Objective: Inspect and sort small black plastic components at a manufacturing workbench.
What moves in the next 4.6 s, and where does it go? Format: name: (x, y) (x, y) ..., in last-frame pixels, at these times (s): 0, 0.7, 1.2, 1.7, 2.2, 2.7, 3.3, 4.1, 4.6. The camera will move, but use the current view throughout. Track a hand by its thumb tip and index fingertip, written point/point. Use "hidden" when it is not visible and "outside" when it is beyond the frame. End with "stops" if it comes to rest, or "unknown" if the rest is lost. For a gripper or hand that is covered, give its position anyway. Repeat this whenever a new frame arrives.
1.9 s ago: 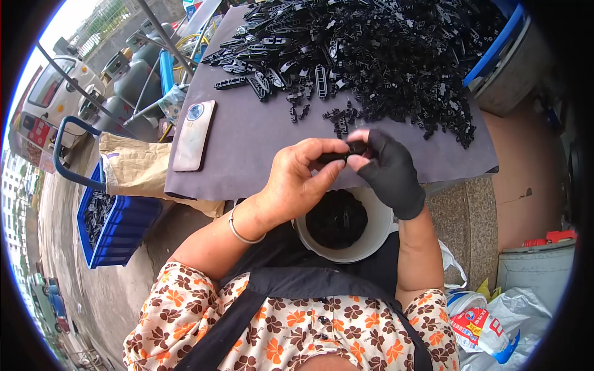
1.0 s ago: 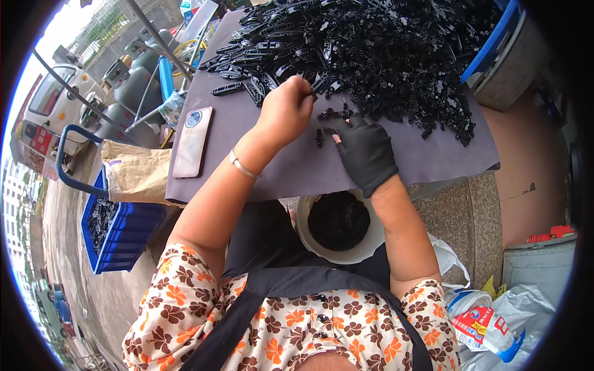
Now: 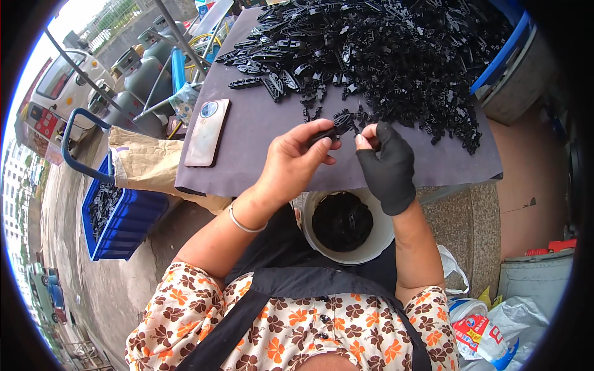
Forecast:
black oblong plastic housing: (330, 131) (323, 144) hidden hidden hidden hidden hidden hidden hidden
black oblong plastic housing: (271, 88) (271, 88) (271, 88) (282, 141) (289, 146) (320, 153) (327, 165) hidden hidden
black oblong plastic housing: hidden hidden hidden (281, 91) (281, 91) (281, 91) (281, 91) (289, 102) (318, 135)
small black plastic clip: hidden hidden (336, 137) (348, 141) hidden hidden hidden hidden hidden
left hand: (328, 140)/(332, 126) (323, 158)/(323, 135) (295, 119)/(274, 79) (280, 120)/(278, 107) (280, 148)/(282, 134) (317, 162)/(319, 144) (324, 171)/(324, 156) (282, 107)/(283, 96) (315, 143)/(317, 129)
right hand: (359, 139)/(367, 138) (346, 148)/(351, 143) (348, 172)/(351, 158) (347, 150)/(348, 140) (349, 152)/(349, 144) (350, 157)/(348, 149) (338, 175)/(338, 158) (366, 133)/(374, 130) (379, 132)/(385, 128)

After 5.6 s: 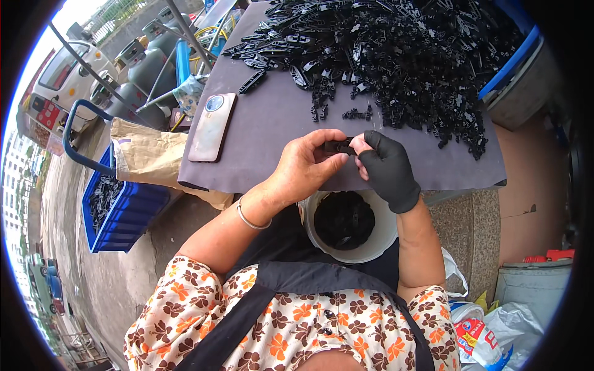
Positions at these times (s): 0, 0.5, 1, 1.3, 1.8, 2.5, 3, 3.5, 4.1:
black oblong plastic housing: (252, 82) (252, 82) (252, 82) (252, 82) (254, 74) (319, 142) (284, 239) (291, 233) hidden
left hand: (342, 157)/(343, 138) (338, 153)/(338, 140) (335, 158)/(335, 147) (333, 167)/(333, 154) (270, 92)/(260, 65) (312, 132)/(318, 132) (305, 222)/(321, 213) (300, 234)/(306, 213) (299, 90)/(309, 73)
right hand: (355, 145)/(351, 147) (352, 153)/(355, 145) (349, 161)/(351, 154) (348, 164)/(352, 150) (362, 124)/(364, 113) (361, 159)/(364, 151) (331, 233)/(322, 232) (317, 231)/(323, 212) (334, 119)/(334, 109)

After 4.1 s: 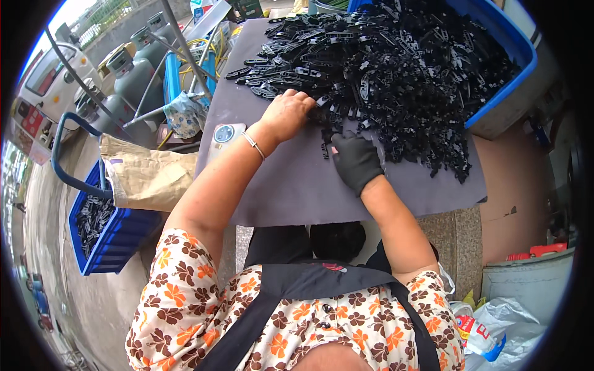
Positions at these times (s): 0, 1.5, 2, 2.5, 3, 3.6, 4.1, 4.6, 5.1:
black oblong plastic housing: (313, 111) (340, 208) (344, 211) (354, 206) hidden hidden hidden hidden hidden
black oblong plastic housing: hidden (312, 117) (312, 117) (312, 117) (312, 114) (342, 169) (348, 169) (347, 179) (371, 209)
left hand: (302, 118)/(312, 102) (348, 208)/(350, 199) (347, 208)/(352, 200) (349, 208)/(357, 197) (309, 120)/(307, 96) (344, 177)/(346, 162) (343, 175)/(348, 161) (345, 186)/(346, 172) (337, 139)/(327, 112)
right hand: (337, 149)/(336, 139) (361, 215)/(362, 213) (360, 215)/(362, 215) (358, 211)/(358, 194) (360, 148)/(359, 136) (357, 175)/(363, 168) (374, 171)/(376, 168) (358, 179)/(359, 179) (379, 208)/(382, 197)

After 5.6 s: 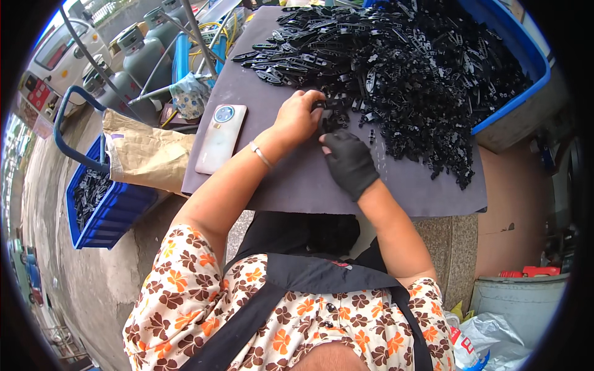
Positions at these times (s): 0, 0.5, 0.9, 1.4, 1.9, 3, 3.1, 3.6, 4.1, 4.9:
black oblong plastic housing: (321, 105) (344, 147) (348, 157) (344, 164) hidden hidden hidden hidden hidden hidden
black oblong plastic housing: hidden hidden hidden hidden hidden (337, 146) (338, 146) (351, 165) hidden hidden
left hand: (320, 110)/(320, 98) (346, 159)/(348, 140) (346, 173)/(350, 152) (343, 174)/(345, 158) (309, 99)/(326, 90) (342, 155)/(348, 140) (343, 159)/(348, 143) (347, 173)/(354, 160) (307, 66)/(297, 40) (311, 124)/(322, 112)
right hand: (325, 146)/(325, 136) (361, 149)/(364, 154) (361, 159)/(365, 168) (356, 168)/(361, 155) (360, 159)/(363, 150) (354, 155)/(355, 152) (356, 158)/(358, 154) (356, 176)/(361, 160) (388, 172)/(392, 165) (394, 163)/(393, 151)

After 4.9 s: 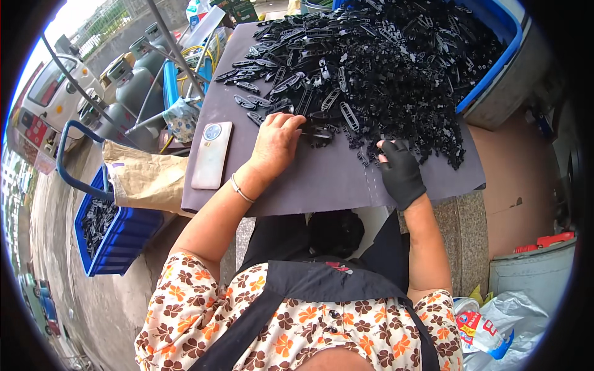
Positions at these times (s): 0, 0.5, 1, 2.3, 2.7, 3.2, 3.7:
black oblong plastic housing: (302, 128) (339, 164) (337, 177) hidden hidden hidden hidden
black oblong plastic housing: (318, 135) (318, 135) (318, 135) (318, 135) (319, 139) (336, 177) (337, 175)
left hand: (296, 131)/(305, 118) (331, 160)/(336, 157) (331, 159)/(344, 167) (309, 143)/(322, 120) (309, 141)/(320, 122) (335, 182)/(341, 162) (336, 184)/(338, 166)
right hand: (383, 156)/(380, 145) (358, 169)/(355, 159) (354, 181)/(353, 172) (380, 169)/(383, 157) (377, 163)/(379, 157) (358, 179)/(359, 174) (361, 180)/(366, 179)

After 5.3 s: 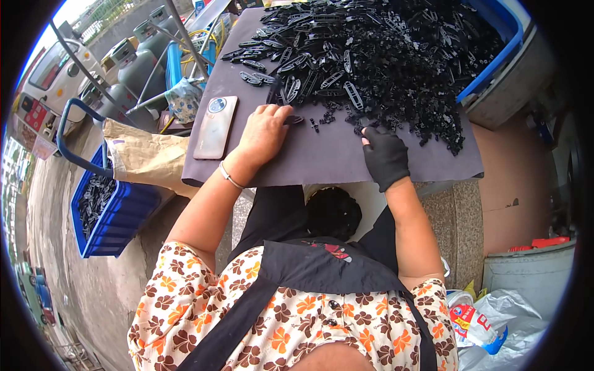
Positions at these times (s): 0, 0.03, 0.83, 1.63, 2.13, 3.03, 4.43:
black oblong plastic housing: (291, 120) (292, 119) (325, 145) (331, 146) (343, 165) (339, 177) hidden
black oblong plastic housing: (264, 95) (264, 95) (264, 95) (264, 95) (264, 95) (264, 95) (326, 150)
left hand: (280, 126)/(286, 105) (282, 127)/(288, 108) (323, 155)/(328, 140) (330, 167)/(334, 149) (327, 179)/(325, 147) (332, 182)/(334, 152) (328, 161)/(329, 148)
right hand: (367, 141)/(366, 132) (366, 140)/(366, 131) (346, 153)/(345, 144) (342, 155)/(339, 161) (352, 171)/(356, 168) (356, 180)/(354, 175) (344, 153)/(346, 142)

